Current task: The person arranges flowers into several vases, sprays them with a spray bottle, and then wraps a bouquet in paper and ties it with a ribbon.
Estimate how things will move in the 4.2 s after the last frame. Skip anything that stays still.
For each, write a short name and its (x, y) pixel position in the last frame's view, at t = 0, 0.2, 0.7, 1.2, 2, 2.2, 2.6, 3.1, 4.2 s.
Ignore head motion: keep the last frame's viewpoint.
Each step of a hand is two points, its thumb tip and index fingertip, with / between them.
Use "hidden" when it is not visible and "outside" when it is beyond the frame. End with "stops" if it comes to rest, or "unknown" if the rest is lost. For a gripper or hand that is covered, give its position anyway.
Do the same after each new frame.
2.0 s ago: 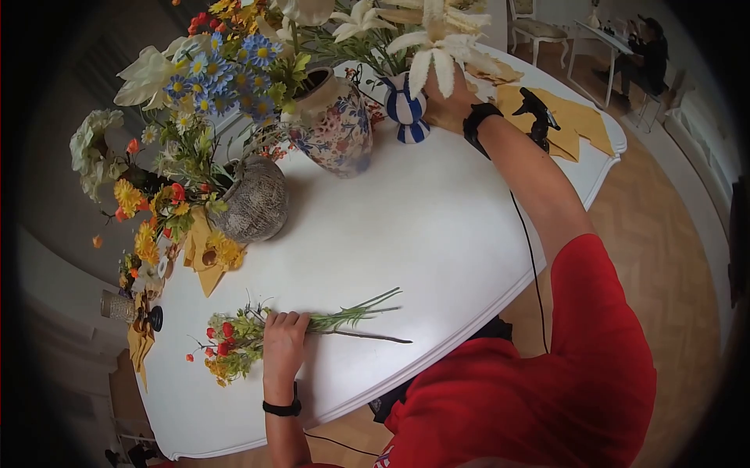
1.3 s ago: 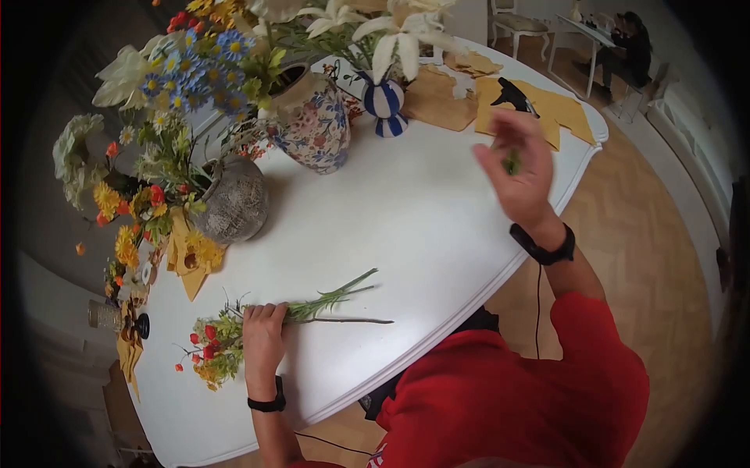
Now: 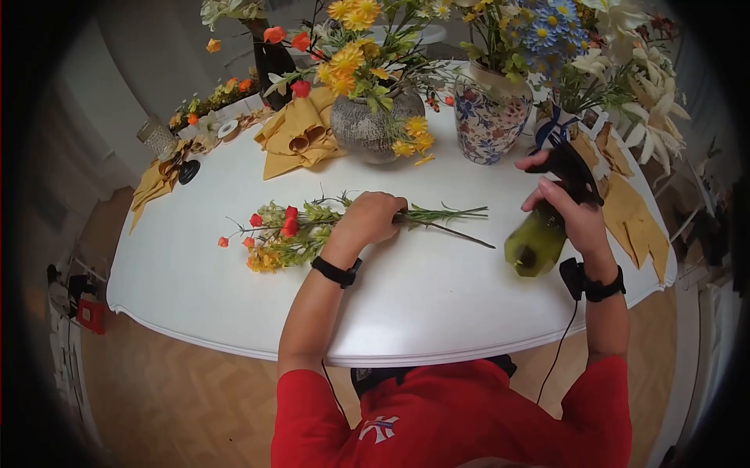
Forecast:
green spray bottle with black trigger: (545, 225) (511, 184) (481, 188) (526, 224) (562, 177) (552, 194) (571, 240) (650, 188) (602, 229)
right hand: (544, 181)/(536, 156) (493, 123)/(485, 108) (455, 128)/(456, 127) (526, 168)/(525, 154) (573, 107)/(570, 110) (558, 129)/(558, 135) (593, 187)/(592, 181) (673, 138)/(670, 131) (616, 187)/(618, 181)

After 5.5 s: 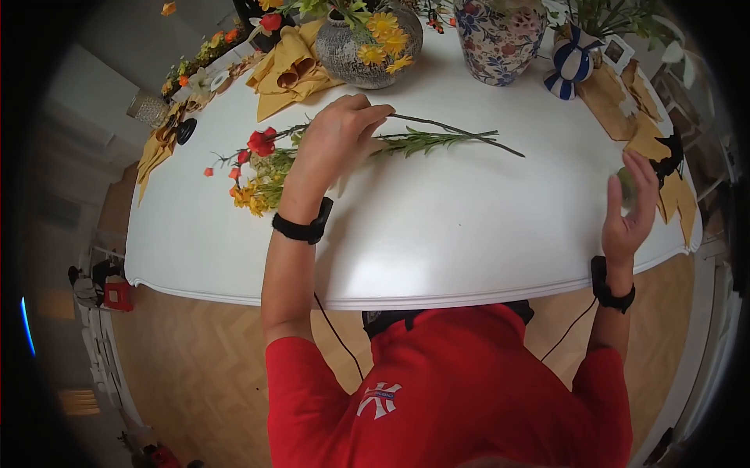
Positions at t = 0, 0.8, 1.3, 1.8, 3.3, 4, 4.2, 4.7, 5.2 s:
brown branch with red-orange blossoms: (352, 117) (330, 115) (320, 147) (300, 173) (343, 208) stops
leafy sprig with yellow flowers: (277, 184) (277, 184) (277, 184) (277, 184) (314, 172) (318, 169) (320, 169) (335, 156) (341, 152)
green sprig with pale flowers: (287, 160) (287, 160) (287, 160) (287, 160) (356, 126) (354, 129) (356, 124) stops
left hand: (378, 123)/(388, 113) (382, 159)/(412, 138) (346, 160)/(381, 129) (340, 169)/(350, 153) (368, 165)/(370, 152) (370, 162)/(365, 156) (369, 164)/(364, 159) (358, 153)/(356, 149) (359, 148)/(352, 146)
right hand: (614, 178)/(624, 155) (434, 165)/(429, 150) (439, 156)/(429, 148) (457, 133)/(448, 128) (432, 121)/(426, 124) (443, 139)/(434, 136) (446, 130)/(434, 126) (442, 139)/(434, 134) (458, 114)/(462, 108)

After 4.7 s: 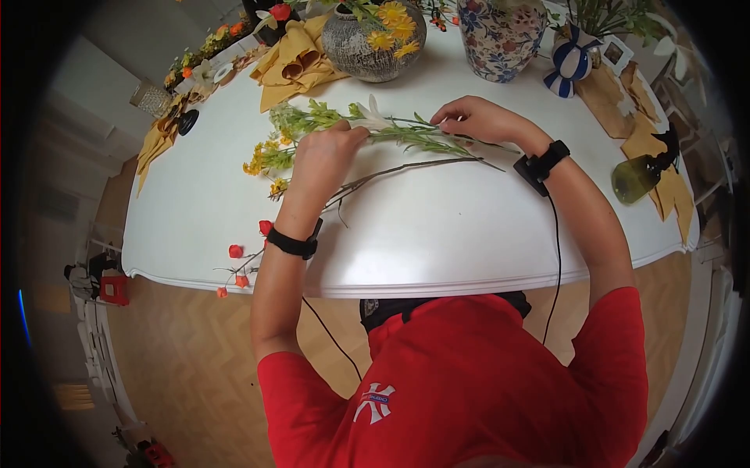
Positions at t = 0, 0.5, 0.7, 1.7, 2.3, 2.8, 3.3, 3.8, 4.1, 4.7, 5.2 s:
brown branch with red-orange blossoms: (346, 191) (346, 191) (346, 191) (346, 191) (346, 191) (346, 191) (346, 191) (359, 181) (354, 199) (423, 198) (367, 186)
white lily with leafy stem: (407, 131) (407, 131) (407, 131) (517, 160) (421, 213) (420, 215) (415, 180) (401, 173) (397, 167) (494, 95) (439, 96)
leafy sprig with yellow flowers: (340, 140) (345, 139) (350, 136) (340, 147) (349, 148) (358, 129) (357, 145) (354, 151) (347, 155) (350, 143) (368, 157)
left hand: (361, 142)/(359, 137) (362, 137)/(354, 136) (364, 135)/(357, 133) (360, 125)/(355, 124) (380, 152)/(387, 145) (389, 126)/(389, 122) (407, 137)/(397, 135) (404, 139)/(411, 123) (376, 158)/(386, 141) (348, 148)/(363, 133) (423, 193)/(427, 156)
right hand: (443, 130)/(435, 126) (459, 106)/(464, 101) (460, 159)/(463, 153) (581, 175)/(580, 167) (503, 209)/(498, 199) (494, 185)/(492, 179) (489, 160)/(487, 156) (459, 156)/(454, 150) (470, 156)/(460, 144) (567, 136)/(557, 122) (515, 142)/(503, 126)

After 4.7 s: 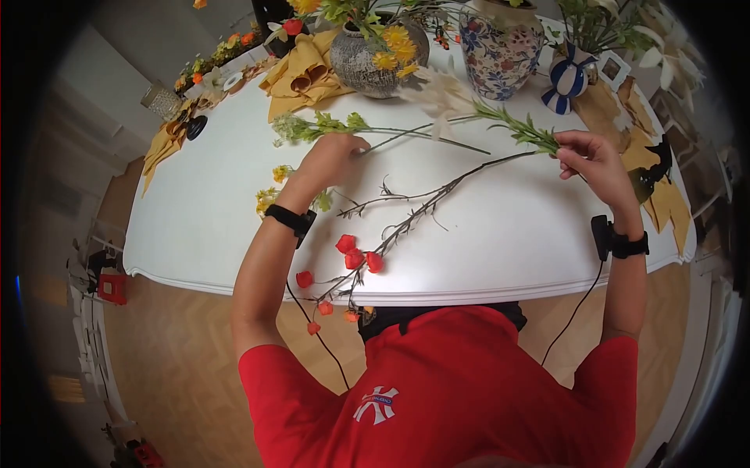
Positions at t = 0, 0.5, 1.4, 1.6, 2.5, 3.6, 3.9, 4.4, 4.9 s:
brown branch with red-orange blossoms: (422, 209) (366, 198) stops
white lily with leafy stem: (490, 112) (439, 113) (295, 129) (251, 118) (269, 16) (282, 1) outside outside outside
leafy sprig with yellow flowers: (354, 156) (369, 170) stops
left hand: (352, 160)/(366, 147) (422, 205)/(426, 170) (357, 146)/(357, 139) (322, 122)/(320, 120) (259, 101)/(247, 89) (276, 102)/(271, 93) (278, 102)/(275, 93) (319, 14)/(316, 26) outside
right hand: (559, 151)/(551, 138) (510, 156)/(499, 142) (385, 163)/(373, 143) (333, 128)/(327, 110) (293, 0)/outside (310, 4)/outside (320, 3)/outside (321, 0)/outside (331, 1)/outside

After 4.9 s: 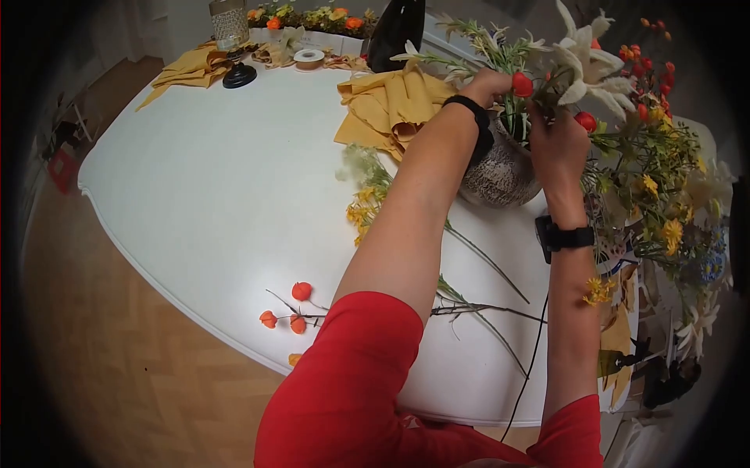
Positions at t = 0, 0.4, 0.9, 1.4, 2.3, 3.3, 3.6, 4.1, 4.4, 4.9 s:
white lily with leafy stem: (565, 85) (562, 79) (527, 78) (504, 82) (517, 194) stops
left hand: (527, 82)/(499, 76) (521, 91)/(515, 69) (510, 106)/(518, 107) (494, 95)/(499, 102) (493, 117)/(490, 122) (529, 133)/(523, 124) (525, 133)/(519, 121) (523, 130)/(517, 119) (519, 125)/(511, 110) (525, 138)/(496, 129)
right hand: (534, 103)/(544, 104) (534, 101)/(545, 104) (522, 125)/(526, 121) (510, 133)/(514, 132) (543, 164)/(535, 168) (532, 122)/(536, 117) (537, 134)/(536, 127) (543, 162)/(542, 145) (536, 164)/(534, 151) (527, 188)/(552, 174)

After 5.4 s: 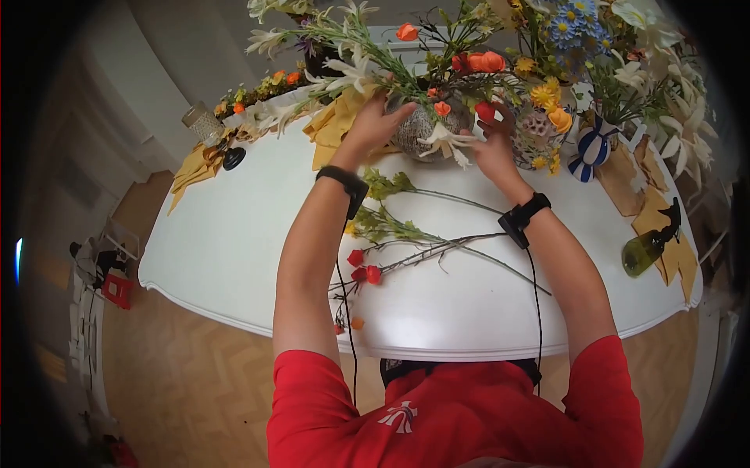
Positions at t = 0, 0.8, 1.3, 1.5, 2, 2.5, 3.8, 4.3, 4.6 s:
leafy sprig with yellow flowers: (414, 234) (414, 234) (414, 234) (426, 234) (415, 193) (403, 198) (662, 101) (667, 73) (650, 61)
green sprig with pale flowers: (409, 187) (409, 187) (409, 187) (409, 187) (416, 187) (403, 192) (667, 97) (646, 58) (628, 50)
left hand: (413, 105)/(394, 86) (416, 116)/(393, 94) (412, 203)/(405, 197) (430, 245)/(434, 228) (435, 202)/(441, 197) (424, 202)/(429, 197) (588, 256)/(615, 272) (449, 217)/(473, 214) (434, 213)/(462, 211)
right hand: (459, 132)/(479, 109) (465, 175)/(475, 148) (488, 250)/(487, 233) (494, 254)/(492, 245) (492, 206)/(488, 204) (472, 205)/(474, 207) (652, 147)/(645, 137) (623, 68)/(620, 61) (610, 54)/(607, 47)

